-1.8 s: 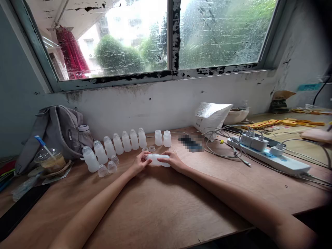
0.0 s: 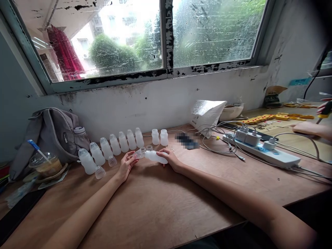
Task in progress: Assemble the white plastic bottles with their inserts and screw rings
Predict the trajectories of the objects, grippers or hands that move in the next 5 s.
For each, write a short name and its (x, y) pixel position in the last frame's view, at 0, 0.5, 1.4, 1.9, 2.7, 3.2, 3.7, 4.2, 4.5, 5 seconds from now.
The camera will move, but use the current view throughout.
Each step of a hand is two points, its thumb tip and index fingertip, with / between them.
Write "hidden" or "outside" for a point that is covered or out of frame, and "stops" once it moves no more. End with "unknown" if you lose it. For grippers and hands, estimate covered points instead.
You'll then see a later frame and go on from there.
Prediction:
white plastic bottle with nipple top: (157, 157) (155, 160) (156, 164) (147, 144) (148, 138) stops
clear dome cap: (139, 154) (140, 159) (141, 163) (141, 132) (146, 129) stops
translucent screw ring: (143, 149) (143, 149) (143, 149) (143, 149) (143, 149) (144, 151) (145, 152) (150, 165) stops
clear silicone nipple insert: hidden hidden (166, 149) hidden hidden (169, 145) (160, 154) (155, 161) (155, 162) (152, 164)
left hand: (136, 156)/(134, 152) (143, 162)/(142, 154) (145, 169)/(145, 159) (146, 132)/(144, 129) (148, 129)/(147, 128) (148, 142)/(148, 139) (145, 155)/(144, 153) (150, 170)/(151, 160) (152, 171)/(154, 161) (150, 161)/(151, 162)
right hand: (157, 153)/(158, 155) (156, 156)/(157, 156) (160, 159)/(158, 160) (155, 156)/(155, 150) (160, 154)/(158, 153) (169, 148)/(167, 143) (161, 154)/(162, 154) (159, 163)/(154, 161) (158, 162)/(154, 161) (158, 166)/(151, 162)

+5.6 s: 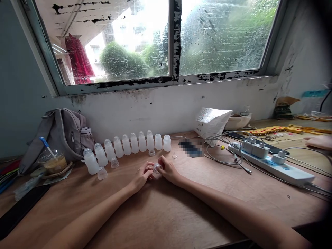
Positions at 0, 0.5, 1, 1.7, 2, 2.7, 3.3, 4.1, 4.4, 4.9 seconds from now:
white plastic bottle: (158, 142) (158, 142) (158, 142) (158, 145) (164, 165) stops
translucent screw ring: (157, 169) (157, 168) (152, 166) (146, 161) (146, 163) (150, 164) (153, 167) stops
clear silicone nipple insert: (155, 168) (154, 169) (150, 166) (143, 162) (143, 164) (147, 165) (149, 167) hidden hidden hidden
left hand: (153, 170)/(156, 167) (155, 171)/(157, 167) (150, 162)/(151, 166) (142, 162)/(144, 161) (142, 163)/(144, 161) (147, 162)/(148, 164) (151, 165)/(150, 164) (148, 163)/(147, 172) (151, 167)/(152, 162) (150, 164)/(149, 163)
right hand: (158, 167)/(160, 166) (159, 166)/(162, 166) (155, 167)/(153, 163) (156, 142)/(157, 140) (158, 159)/(162, 153) (161, 172)/(160, 160) (161, 173)/(159, 160) (161, 174)/(157, 163) (162, 173)/(160, 160) (162, 173)/(160, 160)

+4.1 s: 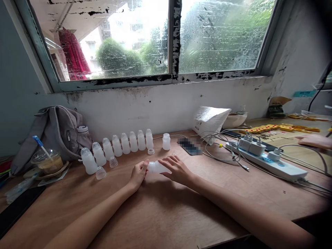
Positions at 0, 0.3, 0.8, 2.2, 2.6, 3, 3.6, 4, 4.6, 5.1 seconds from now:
white plastic bottle: (163, 167) (164, 166) (164, 166) (165, 167) (168, 171) (166, 170) (164, 169) (165, 169) (168, 174) (169, 174)
left hand: (148, 162)/(147, 171) (152, 166)/(152, 161) (150, 162)/(150, 162) (150, 162)/(150, 162) (151, 165)/(152, 162) (147, 161)/(146, 158) (150, 166)/(148, 158) (151, 163)/(148, 160) (156, 169)/(155, 164) (145, 165)/(144, 158)
right hand: (162, 173)/(157, 162) (162, 172)/(160, 159) (162, 171)/(160, 159) (161, 174)/(160, 160) (163, 171)/(160, 168) (161, 173)/(158, 166) (162, 176)/(159, 166) (161, 175)/(159, 165) (162, 172)/(162, 176) (164, 167)/(160, 170)

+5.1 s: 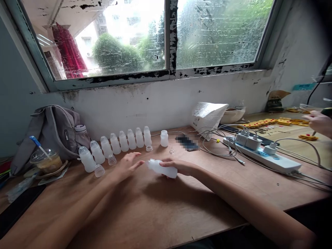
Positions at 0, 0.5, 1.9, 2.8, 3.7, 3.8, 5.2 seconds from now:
white plastic bottle: (165, 169) (164, 163) (162, 167) (161, 165) (161, 168) (161, 169) (151, 151)
clear dome cap: (100, 171) (115, 162) (142, 169) (141, 167) (143, 173) (143, 174) (151, 139)
translucent screw ring: (152, 165) (151, 160) (149, 169) (148, 166) (149, 171) (149, 172) (151, 144)
clear silicone nipple insert: (148, 163) (146, 158) (144, 170) (143, 167) (144, 172) (145, 173) hidden
left hand: (142, 162)/(142, 155) (117, 162)/(117, 157) (145, 174)/(146, 164) (144, 172)/(144, 161) (147, 179)/(147, 166) (147, 180)/(147, 167) (150, 166)/(149, 156)
right hand: (161, 163)/(157, 166) (162, 162)/(159, 159) (161, 171)/(159, 164) (162, 158)/(161, 160) (163, 158)/(166, 165) (163, 158)/(166, 167) (151, 140)/(149, 136)

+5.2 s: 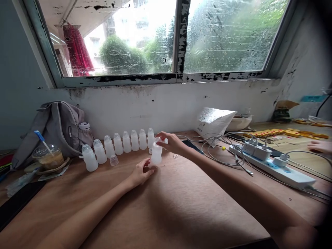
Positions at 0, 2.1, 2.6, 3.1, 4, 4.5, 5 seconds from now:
white plastic bottle: (157, 154) (160, 140) stops
clear dome cap: (158, 142) (159, 131) stops
translucent screw ring: (157, 147) (159, 135) stops
translucent screw ring: (153, 151) (153, 151) (153, 151) (153, 151) (149, 153) (150, 160) (152, 161)
clear silicone nipple insert: (175, 156) (175, 156) (175, 156) (167, 157) (153, 158) (156, 157) (153, 159)
right hand: (157, 143)/(155, 138) (164, 169)/(160, 169) (165, 168)/(161, 168) (171, 161)/(170, 159) (153, 161)/(151, 159) (159, 157)/(155, 155) (158, 161)/(152, 155)

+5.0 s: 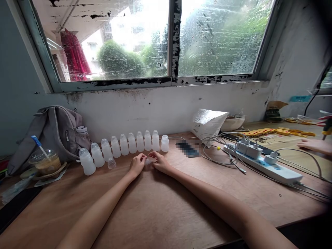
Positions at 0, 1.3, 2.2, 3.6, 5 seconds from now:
white plastic bottle: (165, 143) (165, 143) (165, 143) (153, 152) (152, 154)
translucent screw ring: (148, 163) (154, 161) (144, 154) stops
clear silicone nipple insert: (149, 160) (153, 161) (141, 154) stops
left hand: (147, 157)/(147, 159) (151, 166)/(154, 159) (142, 151)/(142, 156) (139, 152)/(140, 151) (139, 151)/(140, 152)
right hand: (154, 162)/(149, 157) (155, 159)/(155, 157) (163, 147)/(168, 142) (155, 156)/(152, 148) (153, 157)/(151, 150)

